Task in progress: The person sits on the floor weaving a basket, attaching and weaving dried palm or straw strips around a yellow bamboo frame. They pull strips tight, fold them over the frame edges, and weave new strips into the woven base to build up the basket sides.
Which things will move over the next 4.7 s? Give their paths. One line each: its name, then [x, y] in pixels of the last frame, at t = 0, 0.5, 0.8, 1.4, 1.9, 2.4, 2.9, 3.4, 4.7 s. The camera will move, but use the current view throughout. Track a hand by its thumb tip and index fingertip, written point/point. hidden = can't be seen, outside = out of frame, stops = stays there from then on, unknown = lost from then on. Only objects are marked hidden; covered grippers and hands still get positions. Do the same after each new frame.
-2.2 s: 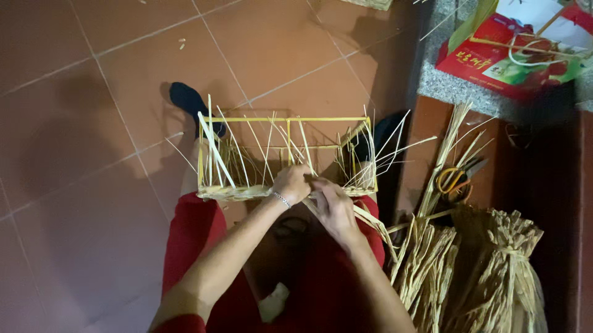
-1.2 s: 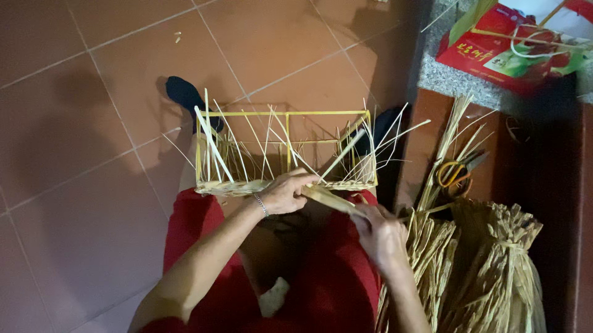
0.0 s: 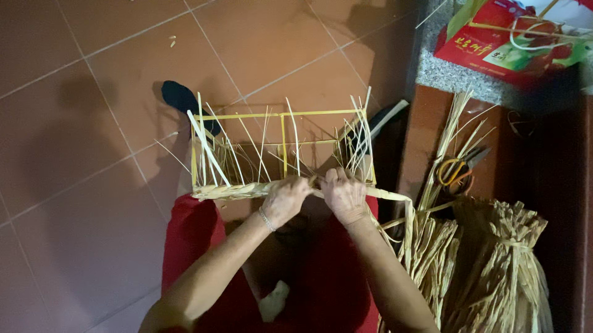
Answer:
dried straw weaving strips: [366, 192] [357, 213] [353, 209] [335, 205] [357, 214] [354, 210] [366, 198] [366, 194] [362, 202]
left hand: [311, 188]/[305, 189] [312, 174]/[316, 163] [314, 177]/[319, 142] [290, 142]/[285, 130] [327, 185]/[326, 181] [327, 185]/[323, 179] [317, 188]/[327, 179] [330, 194]/[330, 181] [326, 175]/[322, 165]
right hand: [321, 178]/[332, 179] [326, 191]/[334, 194] [325, 176]/[329, 171] [332, 175]/[331, 176] [343, 200]/[345, 196] [342, 210]/[337, 205] [342, 197]/[348, 187] [361, 193]/[361, 192] [342, 190]/[337, 191]

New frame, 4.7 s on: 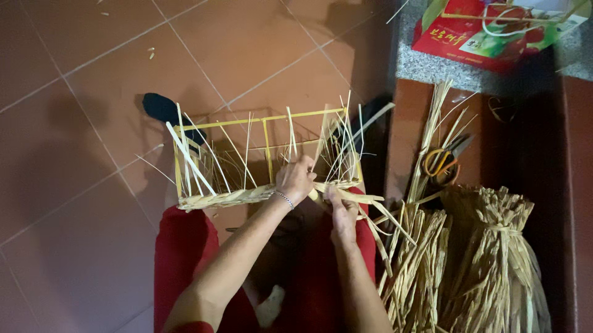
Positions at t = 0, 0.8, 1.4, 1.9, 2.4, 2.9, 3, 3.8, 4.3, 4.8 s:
dried straw weaving strips: [352, 198] [355, 198] [356, 199] [366, 196] [371, 188] [359, 185] [359, 185] [358, 200] [349, 199] [365, 200]
left hand: [315, 174]/[309, 164] [332, 182]/[326, 172] [318, 187]/[323, 181] [329, 202]/[325, 187] [325, 197]/[332, 171] [324, 196]/[320, 183] [322, 201]/[321, 186] [324, 171]/[313, 169] stops
right hand: [332, 188]/[327, 189] [359, 207]/[366, 195] [343, 206]/[343, 199] [346, 194]/[353, 183] [362, 191]/[365, 180] [349, 190]/[359, 188] [340, 190]/[353, 186] [331, 192]/[339, 192] [359, 194]/[377, 202] [443, 197]/[470, 198]

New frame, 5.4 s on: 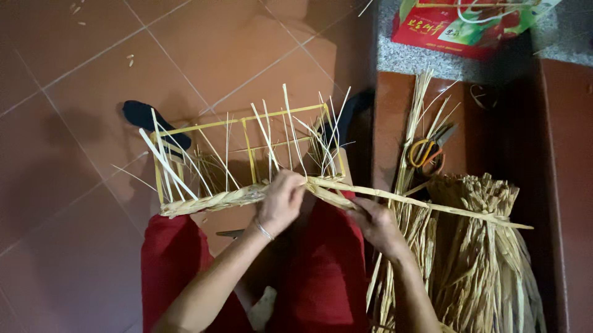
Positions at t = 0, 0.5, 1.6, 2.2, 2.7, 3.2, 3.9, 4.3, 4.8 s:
dried straw weaving strips: [347, 195] [350, 189] [344, 180] [341, 190] [358, 194] [361, 195] [353, 186] [327, 169] [348, 170]
left hand: [305, 186]/[300, 174] [313, 194]/[318, 161] [322, 187]/[317, 182] [316, 168]/[310, 168] [317, 166]/[310, 164] [314, 168]/[308, 154] [319, 184]/[323, 178] [315, 167]/[311, 162] [330, 178]/[329, 171]
right hand: [348, 216]/[347, 199] [359, 196]/[356, 184] [333, 187]/[351, 175] [331, 185]/[342, 181] [400, 202]/[406, 200] [364, 214]/[367, 214] [356, 166]/[359, 158] [330, 172]/[329, 166] [348, 165]/[346, 153]

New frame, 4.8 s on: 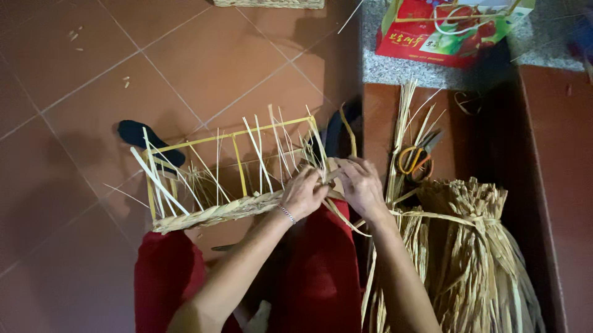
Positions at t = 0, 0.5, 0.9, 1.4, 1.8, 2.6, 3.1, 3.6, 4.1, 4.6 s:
dried straw weaving strips: [338, 180] [336, 191] [342, 194] [350, 189] [365, 181] [336, 169] [334, 168] [329, 175] [332, 183] [346, 180]
left hand: [322, 189]/[320, 181] [320, 185]/[313, 186] [324, 176]/[314, 172] [325, 185]/[328, 183] [322, 192]/[324, 184] [321, 169]/[316, 164] [320, 170]/[317, 168] [315, 188]/[316, 170] [316, 189]/[314, 187] [319, 230]/[331, 202]
right hand: [337, 175]/[335, 163] [327, 179]/[347, 180] [349, 188]/[360, 184] [342, 204]/[341, 195] [343, 183]/[342, 176] [335, 172]/[332, 168] [325, 170]/[316, 163] [334, 165]/[330, 159] [343, 165]/[335, 167] [368, 164]/[352, 168]

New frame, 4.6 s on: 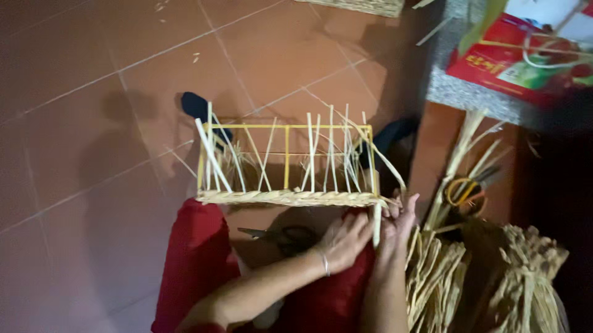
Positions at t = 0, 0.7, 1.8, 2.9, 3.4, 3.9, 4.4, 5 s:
yellow-framed partly woven basket: [287, 165] [283, 166] [324, 125] [322, 203] [321, 200] [324, 201] [326, 198] [318, 205]
dried straw weaving strips: [387, 202] [395, 210] [358, 179] [318, 256] [296, 245] [257, 229] [277, 212] [295, 246]
left hand: [349, 246]/[369, 220] [364, 197]/[367, 191] [294, 141]/[290, 149] [246, 258]/[255, 226] [255, 232]/[251, 225] [254, 231]/[257, 226] [254, 232]/[259, 223] [260, 244]/[266, 231]
right hand: [416, 191]/[397, 191] [435, 219]/[430, 217] [439, 176]/[414, 168] [399, 288]/[384, 288] [296, 290]/[296, 276] [255, 275]/[254, 269] [271, 222]/[273, 211] [265, 247]/[261, 242]

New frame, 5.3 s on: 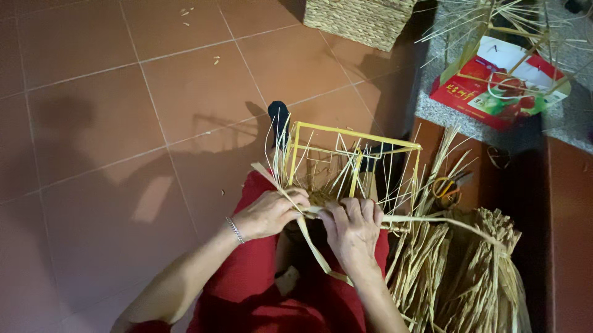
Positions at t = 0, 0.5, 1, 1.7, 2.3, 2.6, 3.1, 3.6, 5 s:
dried straw weaving strips: [329, 217] [314, 240] [314, 243] [317, 243] [317, 248] [315, 247] [322, 241] [340, 233] [318, 237]
left hand: [302, 214]/[304, 207] [316, 209]/[305, 207] [307, 208]/[309, 177] [316, 209]/[318, 211] [325, 208]/[313, 208] [313, 197]/[304, 199] [315, 208]/[312, 206] [303, 232]/[322, 211] [309, 210]/[297, 207]
right hand: [324, 212]/[330, 202] [315, 231]/[320, 233] [324, 232]/[327, 228] [328, 231]/[338, 220] [324, 225]/[321, 210] [328, 224]/[330, 213] [307, 255]/[317, 247] [331, 221]/[333, 219] [322, 230]/[335, 239]

